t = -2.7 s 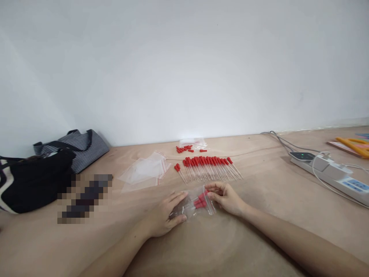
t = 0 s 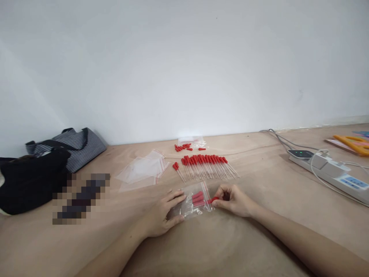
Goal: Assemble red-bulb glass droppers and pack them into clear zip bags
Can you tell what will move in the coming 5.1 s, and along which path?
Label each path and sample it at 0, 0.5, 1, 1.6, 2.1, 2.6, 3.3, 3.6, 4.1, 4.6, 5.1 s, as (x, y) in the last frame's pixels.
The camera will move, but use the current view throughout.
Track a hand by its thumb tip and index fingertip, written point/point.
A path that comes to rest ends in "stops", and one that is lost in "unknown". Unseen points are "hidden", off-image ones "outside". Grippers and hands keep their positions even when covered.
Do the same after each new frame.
red-bulb glass dropper: (203, 204) (195, 207) (196, 204) (195, 205) (191, 206) (190, 207) hidden hidden hidden hidden hidden
red-bulb glass dropper: (231, 167) (231, 167) (231, 167) (231, 167) (231, 167) (231, 167) (231, 167) (231, 167) (236, 161) (217, 190) (201, 206)
right hand: (213, 204)/(219, 203) (208, 207)/(207, 207) (205, 204)/(207, 206) (206, 206)/(207, 210) (205, 206)/(204, 207) (201, 207)/(203, 206) (209, 192)/(210, 193) (230, 165)/(231, 166) (233, 160)/(234, 152) (215, 185)/(220, 177) (211, 203)/(212, 198)

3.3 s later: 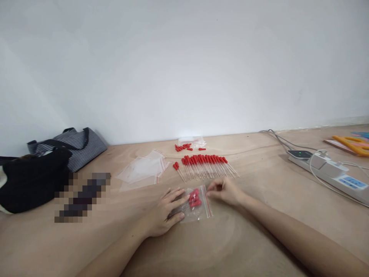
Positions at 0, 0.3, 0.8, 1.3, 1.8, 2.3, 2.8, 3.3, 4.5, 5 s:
clear zip bag: (190, 204) (190, 204) (190, 204) (190, 204) (189, 204) (188, 204) (188, 203) (188, 204) (173, 196) (170, 191)
red-bulb glass dropper: (231, 167) (231, 167) (235, 161) (217, 190) (201, 205) (190, 210) hidden hidden hidden hidden
left hand: (182, 214)/(190, 196) (182, 214)/(190, 196) (182, 215)/(189, 195) (183, 214)/(189, 193) (184, 218)/(188, 194) (185, 219)/(189, 195) (183, 219)/(189, 195) (184, 219)/(191, 197) (157, 196)/(171, 196) (167, 213)/(176, 206)
right hand: (208, 192)/(210, 192) (230, 165)/(231, 166) (233, 160)/(233, 152) (215, 184)/(220, 177) (211, 202)/(212, 197) (203, 210)/(204, 210) (201, 200)/(196, 196) (200, 195)/(202, 203) (194, 197)/(188, 194) (188, 198)/(188, 198)

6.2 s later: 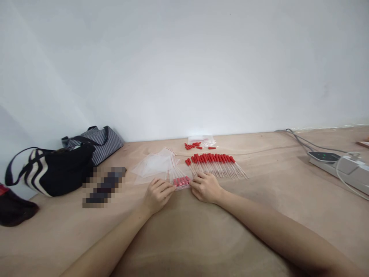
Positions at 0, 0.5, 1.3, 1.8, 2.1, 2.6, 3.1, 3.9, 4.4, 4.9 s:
left hand: (173, 189)/(177, 190) (173, 187)/(176, 190) (178, 186)/(181, 185) (182, 186)/(185, 186) (181, 185)/(184, 185) (179, 187)/(182, 187) (172, 185)/(176, 186) (178, 184)/(180, 186) (179, 185)/(184, 185) (177, 189)/(177, 176)
right hand: (192, 187)/(192, 186) (193, 183)/(195, 185) (189, 185)/(193, 187) (185, 185)/(188, 188) (187, 184)/(190, 187) (189, 186)/(192, 187) (189, 182)/(191, 183) (186, 183)/(190, 185) (186, 184)/(189, 186) (196, 187)/(201, 185)

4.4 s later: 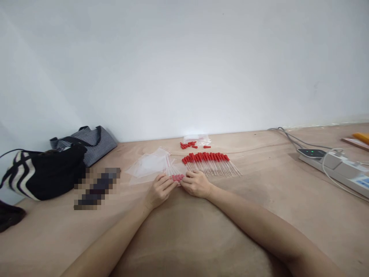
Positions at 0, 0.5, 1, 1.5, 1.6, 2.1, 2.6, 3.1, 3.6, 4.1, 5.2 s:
clear zip bag: hidden hidden hidden (144, 171) (145, 171) (180, 196) (184, 197) (183, 197) (185, 195) stops
red-bulb glass dropper: hidden hidden hidden hidden hidden hidden hidden hidden (234, 164) (234, 164) (212, 181)
left hand: (174, 185)/(179, 185) (172, 189)/(173, 175) (173, 176)/(175, 166) (160, 168)/(162, 170) (159, 166)/(161, 168) (197, 214)/(197, 205) (203, 211)/(200, 183) (201, 208)/(200, 182) (198, 205)/(198, 182) stops
right hand: (181, 183)/(185, 186) (192, 186)/(196, 184) (218, 193)/(217, 193) (217, 192)/(216, 194) (217, 192)/(215, 194) (215, 194)/(212, 193) (208, 207)/(202, 194) (213, 233)/(196, 205) (213, 217)/(201, 198) (228, 161)/(229, 156) (219, 173)/(223, 171)

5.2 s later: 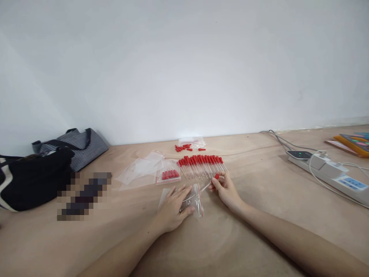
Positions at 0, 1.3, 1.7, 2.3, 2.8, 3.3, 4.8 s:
red-bulb glass dropper: (207, 185) (188, 207) (189, 207) (189, 206) hidden hidden hidden
red-bulb glass dropper: hidden (227, 166) (223, 171) (213, 183) (197, 198) (189, 202) hidden
left hand: (193, 208)/(193, 188) (184, 214)/(189, 196) (185, 214)/(191, 197) (186, 212)/(189, 194) stops
right hand: (213, 177)/(218, 174) (223, 162)/(223, 160) unknown

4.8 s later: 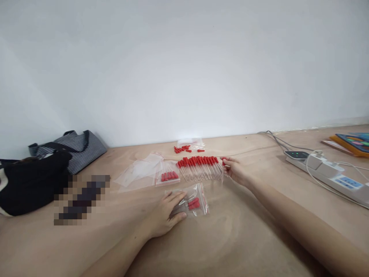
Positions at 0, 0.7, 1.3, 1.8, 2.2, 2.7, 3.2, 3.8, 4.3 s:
red-bulb glass dropper: (223, 172) (212, 181) (194, 195) hidden hidden hidden hidden hidden hidden
red-bulb glass dropper: hidden hidden hidden (222, 168) (221, 174) (218, 185) (213, 192) (199, 202) (191, 209)
right hand: (221, 159)/(220, 159) (216, 173)/(219, 173) (201, 192)/(201, 190) (219, 167)/(218, 167) unknown

